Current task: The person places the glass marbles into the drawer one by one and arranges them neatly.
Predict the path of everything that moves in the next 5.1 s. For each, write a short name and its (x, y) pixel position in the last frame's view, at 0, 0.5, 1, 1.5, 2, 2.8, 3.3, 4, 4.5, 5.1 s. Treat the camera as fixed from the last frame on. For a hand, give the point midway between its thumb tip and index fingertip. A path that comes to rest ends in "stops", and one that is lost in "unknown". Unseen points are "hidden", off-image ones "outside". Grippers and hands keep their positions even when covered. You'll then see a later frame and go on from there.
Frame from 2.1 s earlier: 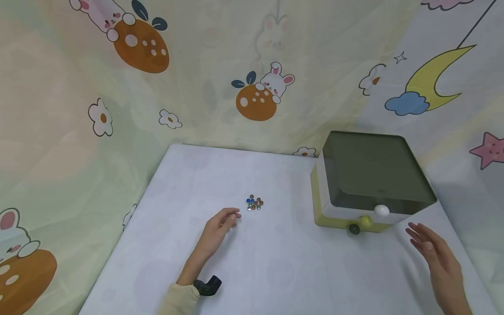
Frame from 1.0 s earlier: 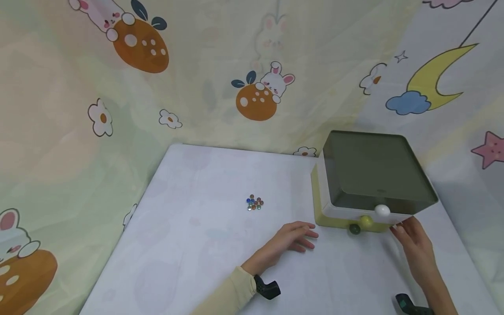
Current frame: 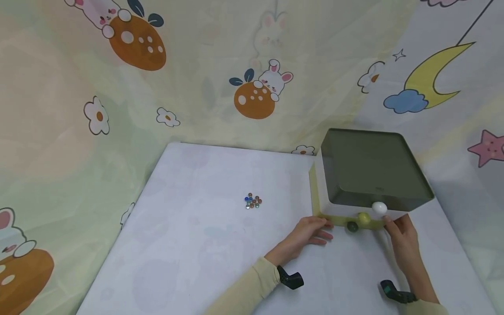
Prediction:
lime green drawer with dark knob: (350, 220) (350, 217) (348, 214) (349, 214) (349, 216) (352, 225) (354, 232) (355, 238) stops
left hand: (333, 226) (345, 225) (352, 224) (357, 220) (357, 222) (361, 240) (362, 253) (366, 272) (367, 276) (357, 283)

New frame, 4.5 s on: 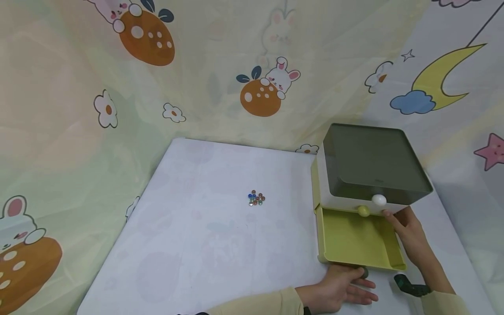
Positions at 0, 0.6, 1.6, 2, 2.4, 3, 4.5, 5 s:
dark blue glass marble: (250, 196) (250, 196) (250, 196) (250, 196) (250, 196) (250, 196) (250, 195) (261, 196)
left hand: (369, 275) (359, 282) (310, 240) (286, 216) (267, 200) (252, 194) (251, 195) (259, 197)
right hand: (393, 204) (397, 214) (401, 229) stops

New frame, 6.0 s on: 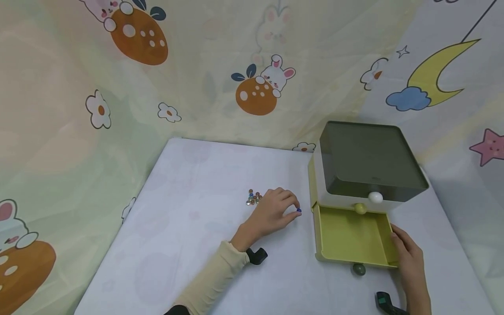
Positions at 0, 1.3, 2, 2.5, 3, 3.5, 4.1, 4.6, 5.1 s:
dark blue glass marble: (298, 211) (342, 230) (352, 236) (352, 237) (348, 238) (347, 237) (351, 258) stops
left hand: (302, 213) (345, 233) (357, 240) (356, 241) (351, 241) (353, 240) (355, 234) (341, 228) (320, 219)

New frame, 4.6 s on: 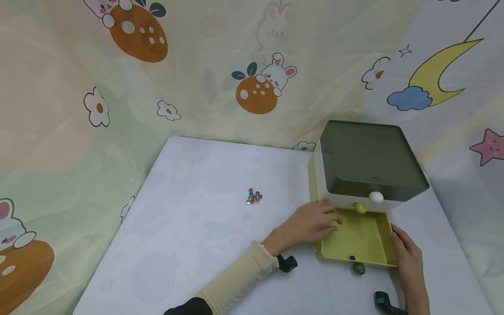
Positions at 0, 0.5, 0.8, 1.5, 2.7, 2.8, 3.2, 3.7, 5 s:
light blue glass marble: (251, 194) (251, 194) (251, 194) hidden (251, 194) (250, 194) (248, 192) (247, 193) (265, 198)
left hand: (341, 228) (320, 218) (307, 212) (273, 199) (252, 195) (251, 194) (249, 194) (249, 195) (267, 200)

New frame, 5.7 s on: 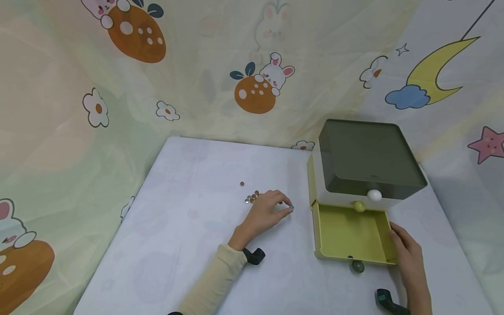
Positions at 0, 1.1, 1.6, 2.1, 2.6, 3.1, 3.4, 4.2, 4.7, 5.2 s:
light blue glass marble: (291, 207) (329, 221) (343, 228) (352, 229) (352, 231) hidden hidden (357, 255) stops
left hand: (294, 210) (331, 224) (345, 229) (357, 233) (360, 236) (354, 237) (352, 238) (357, 236) (353, 234) (333, 222)

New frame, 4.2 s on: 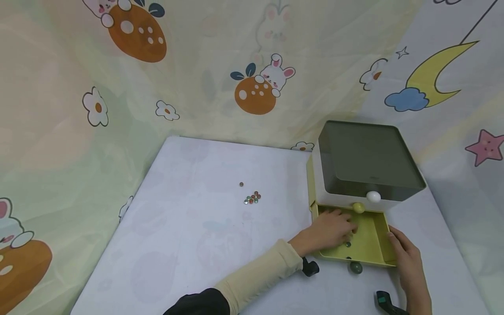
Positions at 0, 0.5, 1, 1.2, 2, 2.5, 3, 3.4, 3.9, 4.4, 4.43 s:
left hand: (356, 237) (352, 235) (332, 223) (322, 219) (276, 200) (260, 198) (250, 202) (248, 204) (248, 204) (253, 202) (254, 202)

